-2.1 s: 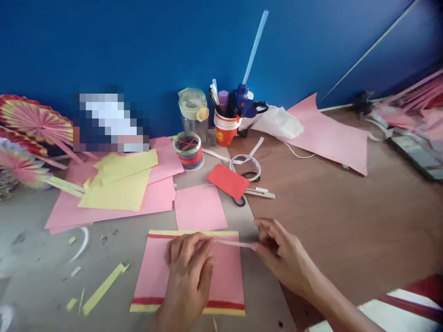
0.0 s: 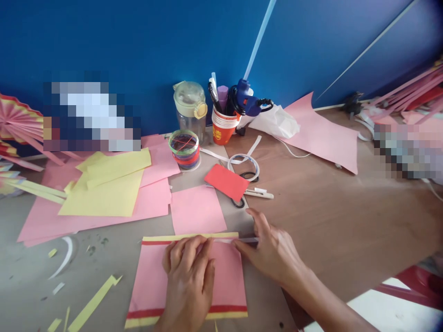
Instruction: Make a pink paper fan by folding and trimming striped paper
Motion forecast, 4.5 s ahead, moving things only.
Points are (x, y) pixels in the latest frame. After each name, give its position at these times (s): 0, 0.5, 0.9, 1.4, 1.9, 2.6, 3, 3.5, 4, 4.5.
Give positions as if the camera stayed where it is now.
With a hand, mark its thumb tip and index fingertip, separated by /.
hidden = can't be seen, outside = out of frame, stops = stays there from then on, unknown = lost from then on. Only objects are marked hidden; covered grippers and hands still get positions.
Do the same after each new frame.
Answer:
pink paper sheet with red and yellow stripes: (188, 279) (188, 279) (188, 279) (188, 279) (188, 279) (199, 299) (171, 312) (153, 314) outside outside
white tape strip: (235, 240) (235, 239) (233, 238) (231, 236) (231, 236) (236, 247) (209, 254) (213, 251) (214, 259) (216, 255)
left hand: (207, 257)/(213, 239) (206, 257)/(213, 239) (205, 257)/(213, 240) (201, 262)/(214, 252) (212, 255)/(214, 237) (192, 273)/(204, 255) (148, 293)/(157, 274) (200, 254)/(204, 243) (201, 264)/(200, 264) (208, 264)/(209, 273)
right hand: (241, 236)/(247, 212) (240, 233)/(248, 211) (239, 233)/(247, 211) (241, 231)/(248, 212) (245, 231)/(248, 211) (251, 251)/(241, 238) (226, 248)/(223, 252) (225, 249)/(213, 244) (226, 247)/(215, 249) (225, 255)/(217, 258)

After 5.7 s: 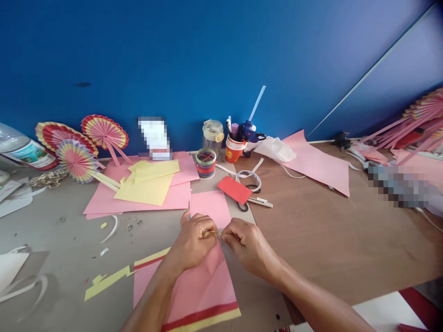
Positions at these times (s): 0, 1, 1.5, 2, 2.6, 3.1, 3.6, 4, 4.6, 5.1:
pink paper sheet with red and yellow stripes: (187, 286) (185, 276) (185, 276) (185, 277) (185, 279) (188, 277) (189, 281) (190, 272) (188, 265) (187, 262)
white tape strip: (219, 234) (224, 180) (213, 160) (212, 162) stops
left hand: (210, 235)/(213, 242) (208, 235)/(223, 225) (213, 231)/(222, 217) (213, 231)/(221, 220) (182, 236)/(191, 231) (191, 241)/(195, 238) (189, 242)/(196, 246) (190, 237)/(198, 227) (194, 226)/(194, 209) (192, 229)/(200, 212)
right hand: (227, 235)/(230, 245) (225, 178)/(221, 162) (212, 160)/(217, 153) (207, 160)/(214, 162) (210, 220)/(204, 221) (213, 230)/(206, 231) (210, 225)/(201, 217) (215, 231)/(200, 217) (207, 226)/(205, 230) (209, 227)/(206, 233)

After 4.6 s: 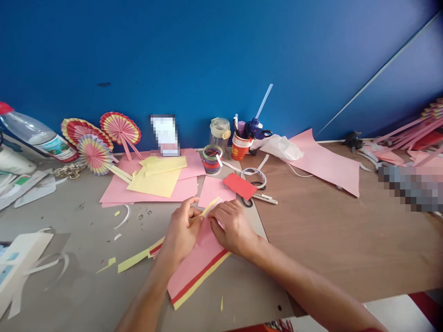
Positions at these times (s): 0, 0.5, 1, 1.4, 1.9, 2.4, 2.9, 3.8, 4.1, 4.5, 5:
pink paper sheet with red and yellow stripes: (194, 251) (193, 248) (193, 251) (191, 249) (195, 253) (192, 252) (191, 253) (191, 246) (202, 239) (207, 240) (203, 235)
red paper rectangle: (239, 185) (239, 185) (239, 185) (239, 185) (239, 185) (239, 185) (237, 185) (240, 199) (246, 215) (256, 211) (260, 232)
left hand: (200, 215)/(200, 201) (198, 218)/(206, 203) (199, 220)/(208, 202) (199, 221)/(209, 203) (199, 220)/(205, 202) (192, 219)/(200, 206) (203, 222)/(212, 216) (202, 221)/(212, 214) (199, 229)/(214, 217) (200, 226)/(212, 228) (203, 238)/(215, 239)
right hand: (213, 217)/(210, 220) (214, 217)/(211, 223) (216, 221)/(212, 225) (217, 221)/(213, 227) (220, 221)/(215, 223) (253, 196)/(253, 202) (252, 185)/(246, 183) (251, 192)/(243, 183) (255, 204)/(248, 194) (262, 201)/(256, 191) (261, 213)/(252, 201)

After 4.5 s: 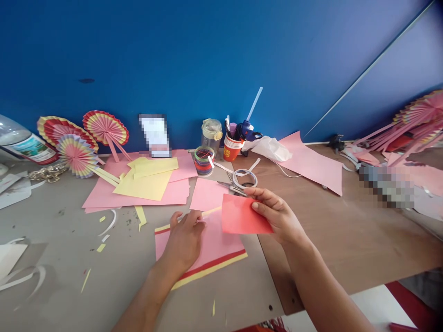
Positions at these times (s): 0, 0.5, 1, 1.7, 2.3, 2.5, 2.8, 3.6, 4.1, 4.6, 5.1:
red paper rectangle: (246, 215) (249, 237) (215, 232) (211, 216) (210, 208) stops
left hand: (192, 230)/(204, 231) (195, 242)/(207, 242) (195, 230)/(193, 219) (190, 231)/(198, 230) (196, 230)/(201, 217) (197, 229)/(201, 217) (197, 227)/(201, 216) stops
right hand: (253, 203)/(247, 193) (252, 215)/(243, 203) (224, 219)/(220, 204) (233, 215)/(230, 221) (230, 213)/(222, 208) stops

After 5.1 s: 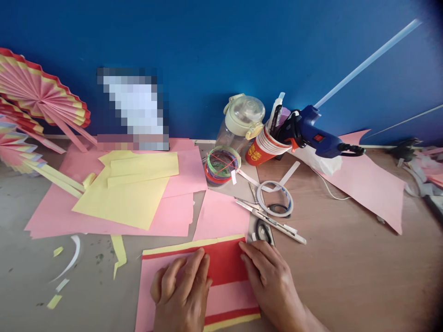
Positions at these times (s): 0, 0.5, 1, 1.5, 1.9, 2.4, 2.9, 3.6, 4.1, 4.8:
red paper rectangle: (224, 262) (226, 264) (228, 268) (223, 274) (228, 276) (223, 269) (228, 246) (222, 235) (221, 235) (221, 231)
left hand: (205, 274)/(209, 256) (203, 275)/(209, 258) (203, 281)/(210, 264) (205, 299)/(216, 284) (209, 294)/(213, 291) (211, 286)/(215, 270) (203, 248)/(207, 248) (202, 245)/(205, 224) (203, 246)/(205, 223) (192, 257)/(216, 251)
right hand: (250, 254)/(238, 246) (254, 258)/(244, 248) (262, 248)/(252, 244) (243, 296)/(241, 286) (244, 289)/(243, 285) (246, 265)/(235, 263) (242, 254)/(246, 220) (244, 239)/(244, 214) (242, 236)/(243, 211) (240, 234)/(243, 209)

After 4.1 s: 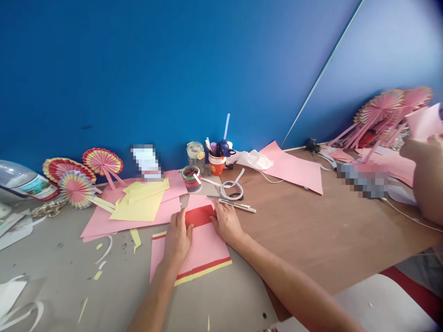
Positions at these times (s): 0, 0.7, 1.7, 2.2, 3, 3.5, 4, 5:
white utility knife: (241, 206) (241, 206) (241, 206) (241, 206) (241, 206) (241, 206) (241, 206) (228, 202)
left hand: (189, 223)/(186, 207) (182, 231)/(198, 227) (185, 231)/(196, 225) (185, 231)/(195, 223) (191, 239)/(201, 228) (188, 240)/(196, 232) (187, 240)/(196, 234) (196, 233)/(203, 227)
right hand: (214, 216)/(212, 201) (213, 216)/(212, 200) (208, 228)/(203, 225) (203, 234)/(200, 222) (205, 231)/(201, 223) (205, 233)/(201, 221) (210, 232)/(209, 217) (237, 205)/(233, 202)

